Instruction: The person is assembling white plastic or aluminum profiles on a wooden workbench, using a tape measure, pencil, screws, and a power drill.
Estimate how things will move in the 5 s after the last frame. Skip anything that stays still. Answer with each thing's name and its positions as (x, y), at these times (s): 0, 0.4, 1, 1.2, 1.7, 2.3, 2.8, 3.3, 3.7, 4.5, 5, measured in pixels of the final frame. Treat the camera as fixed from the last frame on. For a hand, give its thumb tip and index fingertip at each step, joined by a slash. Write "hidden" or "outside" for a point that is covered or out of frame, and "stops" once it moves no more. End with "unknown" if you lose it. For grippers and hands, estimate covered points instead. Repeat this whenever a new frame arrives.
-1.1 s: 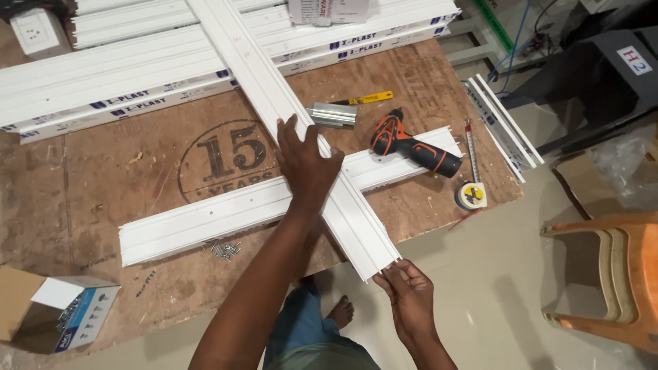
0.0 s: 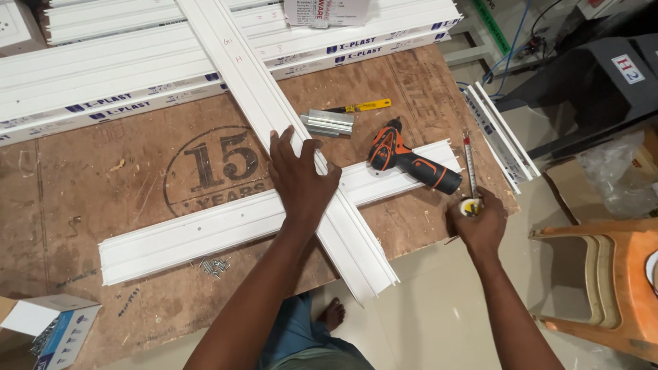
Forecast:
tape measure: (471, 208) (487, 264) outside outside outside outside (448, 346) (418, 317) (410, 313) (406, 311) (385, 301)
right hand: (455, 206)/(480, 189) (490, 259)/(486, 238) (479, 356)/(488, 339) (476, 365)/(483, 347) outside/(469, 357) (444, 358)/(451, 343) (425, 331)/(430, 316) (401, 306)/(404, 292) (395, 299)/(397, 285) (389, 289)/(411, 281) (411, 272)/(413, 274)

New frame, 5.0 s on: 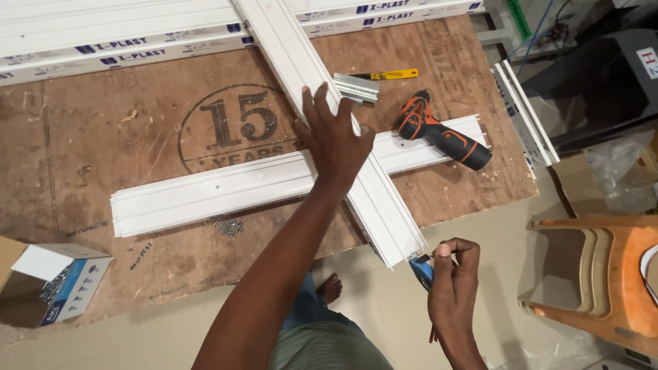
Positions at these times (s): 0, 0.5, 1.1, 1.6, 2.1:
tape measure: (424, 271) (423, 269) (424, 269) (473, 341) hidden
left hand: (365, 129)/(351, 105) (364, 129)/(351, 105) (366, 130)/(352, 107) (368, 131)/(353, 107) (352, 163)/(343, 135)
right hand: (444, 248)/(442, 250) (445, 244)/(444, 248) (444, 246)/(445, 249) (491, 326)/(497, 336) unknown

